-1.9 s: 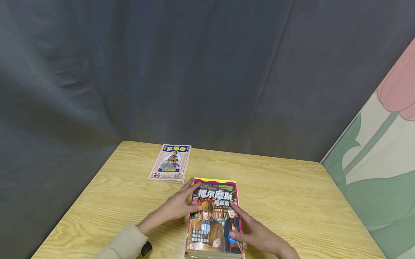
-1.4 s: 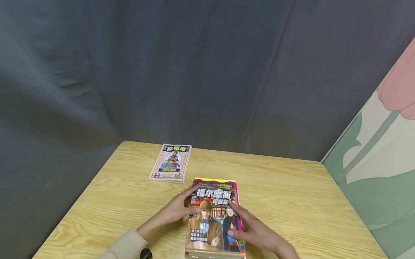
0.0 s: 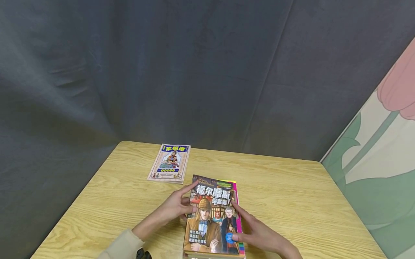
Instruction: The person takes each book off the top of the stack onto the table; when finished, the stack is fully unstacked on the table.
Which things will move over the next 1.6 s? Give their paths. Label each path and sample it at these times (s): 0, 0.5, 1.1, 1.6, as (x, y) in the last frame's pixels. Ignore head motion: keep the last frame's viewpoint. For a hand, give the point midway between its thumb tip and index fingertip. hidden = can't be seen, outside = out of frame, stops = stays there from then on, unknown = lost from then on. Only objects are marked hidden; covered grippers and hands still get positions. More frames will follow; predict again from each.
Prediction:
dark Sherlock Holmes book with two men on cover: (211, 214) (205, 209) (205, 197) (209, 185)
left hand: (202, 195) (195, 190) (196, 179) (199, 167)

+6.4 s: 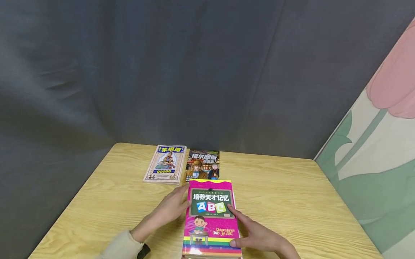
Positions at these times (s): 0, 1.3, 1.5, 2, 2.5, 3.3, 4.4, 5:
magenta ABC book: (211, 217) (211, 218) (212, 218) (217, 218) (224, 220) (240, 189) (242, 169) (241, 172)
left hand: (195, 191) (201, 202) (200, 202) (200, 203) (200, 206) (200, 210) stops
right hand: (233, 221) (231, 212) (230, 211) (234, 209) (242, 208) (257, 175) (258, 161) (257, 166)

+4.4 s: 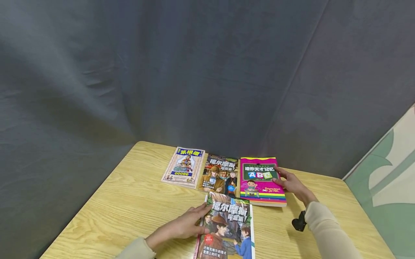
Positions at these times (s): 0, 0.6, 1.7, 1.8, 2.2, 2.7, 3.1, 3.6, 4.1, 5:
Sherlock Holmes book with boy in blue on cover: (226, 229) (226, 229) (226, 229) (226, 229) (226, 230) (235, 232) (239, 234) (241, 234) (244, 231) (281, 198)
right hand: (278, 173) (277, 178) (276, 181) (271, 185) (247, 215) (252, 218) (255, 219) (256, 220) (263, 217) (304, 187)

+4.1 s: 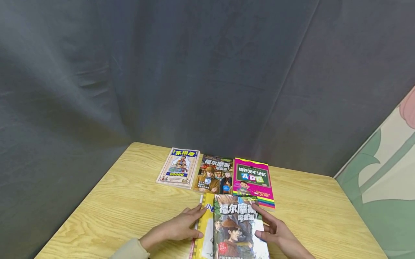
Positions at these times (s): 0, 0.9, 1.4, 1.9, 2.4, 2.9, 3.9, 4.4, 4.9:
Sherlock Holmes book with boy in blue on cover: (239, 230) (274, 196) (283, 186) (291, 183) (294, 187) (288, 185) stops
yellow Wimpy Kid book: (207, 228) (207, 228) (207, 228) (207, 228) (207, 228) (207, 228) (207, 228) (207, 228) (227, 229)
right hand: (257, 216) (297, 185) (302, 174) (310, 173) (313, 177) (305, 175) (298, 180) (254, 206) (244, 212)

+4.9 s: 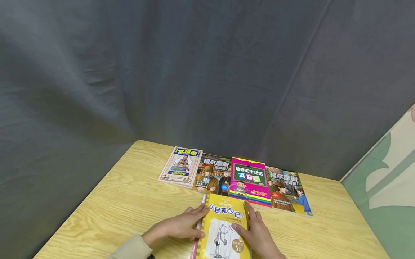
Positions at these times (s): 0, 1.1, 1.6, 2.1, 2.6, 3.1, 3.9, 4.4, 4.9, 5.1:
yellow Wimpy Kid book: (225, 229) (246, 234) (270, 239) (280, 240) (280, 244) stops
pink book with yellow TV graphic: hidden (220, 231) (220, 231) (220, 231) (220, 231) (220, 231) (220, 231) (220, 231) (228, 232) (229, 232)
left hand: (213, 222) (211, 225) (211, 226) (211, 226) (211, 227) (211, 226) (211, 224) (213, 222) (213, 214) (213, 209)
right hand: (244, 212) (266, 223) (290, 228) (301, 230) (300, 229) (298, 230) (250, 222) (245, 227) stops

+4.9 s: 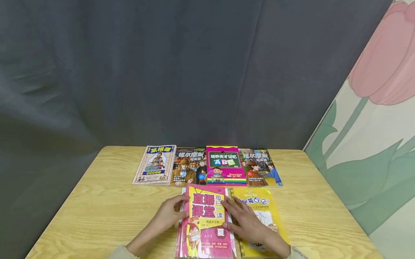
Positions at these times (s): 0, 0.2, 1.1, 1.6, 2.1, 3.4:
pink book with yellow TV graphic: (206, 220) (206, 220) (206, 218) (192, 210) (162, 205) hidden
left hand: (194, 206) (193, 201) (193, 199) (178, 190) (150, 186) unknown

